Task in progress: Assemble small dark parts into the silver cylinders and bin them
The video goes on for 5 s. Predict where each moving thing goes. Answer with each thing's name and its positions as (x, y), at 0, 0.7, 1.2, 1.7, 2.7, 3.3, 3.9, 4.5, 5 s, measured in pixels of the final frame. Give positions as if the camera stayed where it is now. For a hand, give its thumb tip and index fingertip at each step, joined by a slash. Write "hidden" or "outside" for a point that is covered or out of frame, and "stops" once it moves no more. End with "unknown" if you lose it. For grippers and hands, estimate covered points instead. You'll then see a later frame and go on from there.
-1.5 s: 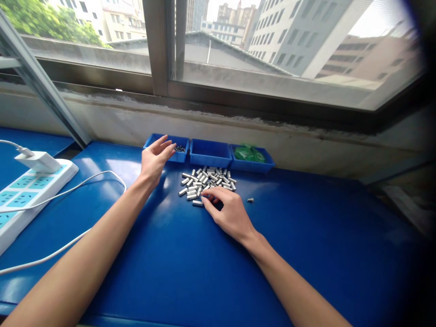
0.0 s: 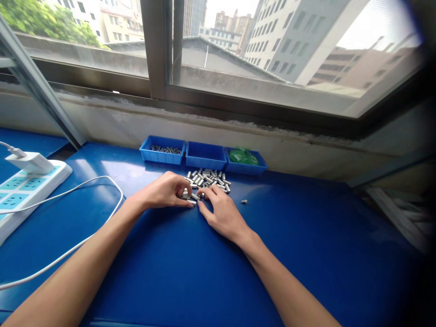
small dark screw: hidden (205, 199) (212, 191) (208, 190) (185, 163) hidden hidden hidden hidden
small dark screw: hidden hidden hidden hidden hidden (198, 184) (207, 178) (199, 171) (172, 150)
left hand: (193, 206)/(191, 197) (198, 204)/(196, 192) (202, 195)/(204, 184) (207, 194)/(213, 190) (188, 164)/(187, 161) (187, 171)/(189, 168) (205, 181)/(209, 173) (202, 174)/(199, 172) (175, 152)/(173, 147)
right hand: (200, 201)/(196, 194) (208, 201)/(205, 202) (213, 190)/(220, 185) (212, 190)/(222, 183) (207, 189)/(203, 186) (201, 187)/(197, 180) (216, 177)/(220, 174) (210, 175)/(215, 175) (216, 173)/(218, 175)

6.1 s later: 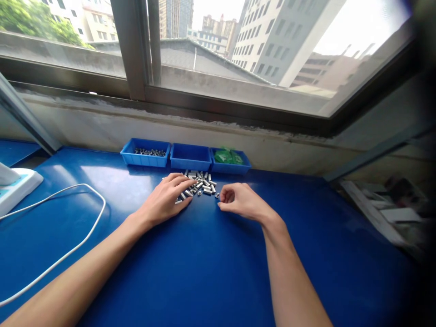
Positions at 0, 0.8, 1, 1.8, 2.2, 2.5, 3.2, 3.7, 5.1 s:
small dark screw: (219, 203) (212, 197) (202, 182) (179, 174) (148, 151) hidden hidden hidden hidden
small dark screw: hidden hidden hidden hidden hidden hidden (198, 190) (197, 179) hidden
left hand: (190, 197)/(198, 181) (190, 193)/(197, 179) (188, 185)/(195, 177) (183, 174)/(179, 171) (151, 153)/(146, 149) (156, 154)/(155, 151) (181, 181)/(184, 178) (188, 184)/(192, 179) (176, 194)/(180, 191)
right hand: (222, 204)/(223, 205) (213, 197)/(213, 197) (204, 184)/(202, 179) (194, 179)/(193, 178) (201, 184)/(199, 185) (201, 191)/(197, 187) (199, 192)/(194, 191) (199, 179)/(198, 177) (180, 208)/(177, 203)

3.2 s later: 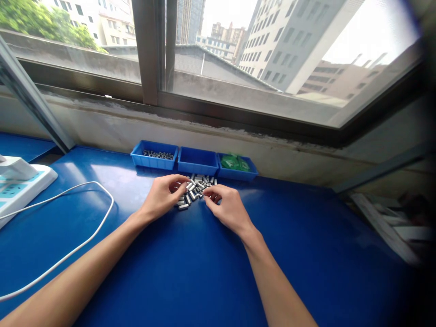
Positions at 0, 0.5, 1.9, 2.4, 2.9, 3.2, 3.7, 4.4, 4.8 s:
small dark screw: (204, 194) (205, 184) hidden hidden hidden hidden hidden hidden hidden
silver cylinder: hidden hidden hidden (187, 207) (193, 191) (191, 192) (200, 182) (199, 160) (199, 160)
silver cylinder: hidden hidden hidden hidden hidden hidden hidden (179, 199) (187, 187)
left hand: (188, 184)/(192, 182) (196, 188)/(200, 184) (184, 198)/(187, 195) (186, 210)/(183, 209) (192, 193)/(188, 190) (192, 196)/(189, 190) (182, 201)/(181, 196) (180, 202)/(183, 199) (189, 191)/(189, 183)
right hand: (206, 196)/(201, 195) (207, 185)/(206, 182) (187, 212)/(184, 206) (197, 202)/(193, 201) (198, 190)/(196, 189) (194, 192)/(192, 192) (200, 180)/(202, 180) (206, 175)/(205, 171) (200, 182)/(198, 179)

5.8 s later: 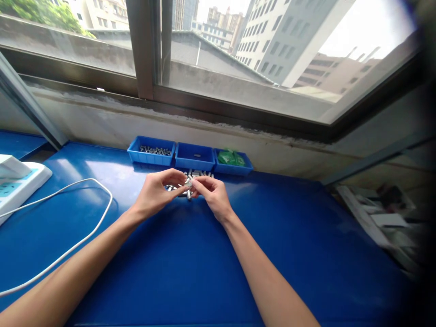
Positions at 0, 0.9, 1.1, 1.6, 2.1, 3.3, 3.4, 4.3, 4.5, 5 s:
silver cylinder: (190, 183) (200, 157) (198, 159) (198, 159) (198, 159) (198, 159) (198, 159) (198, 159) (198, 159) hidden
silver cylinder: hidden hidden (168, 190) (184, 183) (185, 187) hidden hidden hidden hidden hidden
silver cylinder: hidden hidden hidden hidden hidden (182, 194) (183, 194) (185, 183) (187, 181) (196, 159)
left hand: (191, 190)/(187, 182) (173, 194)/(171, 189) (168, 191)/(172, 189) (182, 188)/(186, 177) (182, 189)/(189, 176) (179, 197)/(178, 196) (182, 198)/(179, 196) (185, 186)/(186, 181) (181, 186)/(186, 176) (177, 191)/(179, 188)
right hand: (193, 182)/(190, 183) (201, 157)/(199, 153) (200, 165)/(200, 158) (192, 182)/(191, 179) (189, 187)/(188, 185) (201, 175)/(199, 172) (200, 178)/(198, 176) (188, 185)/(188, 182) (190, 183)/(190, 180) (197, 158)/(199, 153)

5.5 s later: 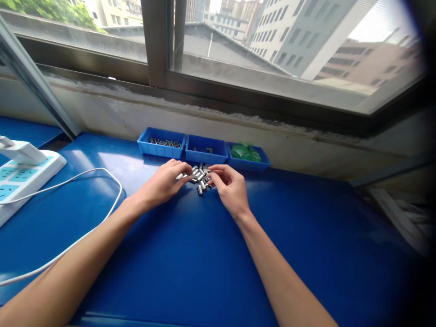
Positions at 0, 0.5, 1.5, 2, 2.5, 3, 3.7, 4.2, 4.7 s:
silver cylinder: (191, 176) (198, 175) (206, 158) hidden hidden hidden hidden hidden hidden
silver cylinder: hidden hidden hidden (196, 174) (199, 177) (210, 152) hidden hidden hidden
left hand: (193, 178)/(194, 176) (201, 178)/(198, 176) (191, 184)/(193, 182) (196, 178)/(196, 174) (198, 179)/(197, 176) (186, 180)/(187, 171) (188, 183)/(190, 176) (193, 189)/(194, 181) (192, 181)/(191, 181)
right hand: (211, 172)/(209, 170) (202, 174)/(201, 172) (207, 159)/(207, 155) (209, 170)/(207, 167) (201, 178)/(200, 176) (212, 151)/(213, 151) (212, 171)/(209, 167) (209, 173)/(205, 170) (207, 174)/(203, 171)

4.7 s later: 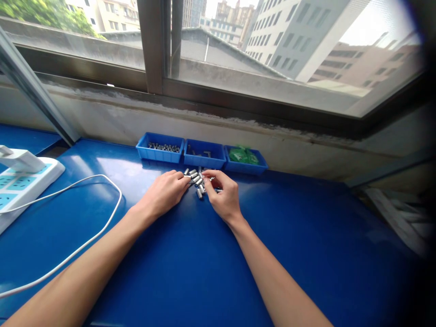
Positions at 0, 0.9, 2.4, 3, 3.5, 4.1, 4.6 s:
silver cylinder: (190, 180) (198, 175) (197, 177) (197, 179) (209, 153) hidden hidden
silver cylinder: hidden hidden hidden hidden hidden (195, 190) (196, 176)
left hand: (190, 185)/(190, 186) (196, 173)/(195, 173) (198, 176)/(193, 175) (199, 174)/(194, 176) (200, 197)/(207, 191) (194, 193)/(201, 190) (196, 171)/(195, 168)
right hand: (205, 178)/(201, 176) (204, 178)/(201, 169) (202, 176)/(199, 172) (200, 178)/(199, 177) (211, 151)/(212, 152) (211, 167)/(209, 164) (203, 178)/(200, 174)

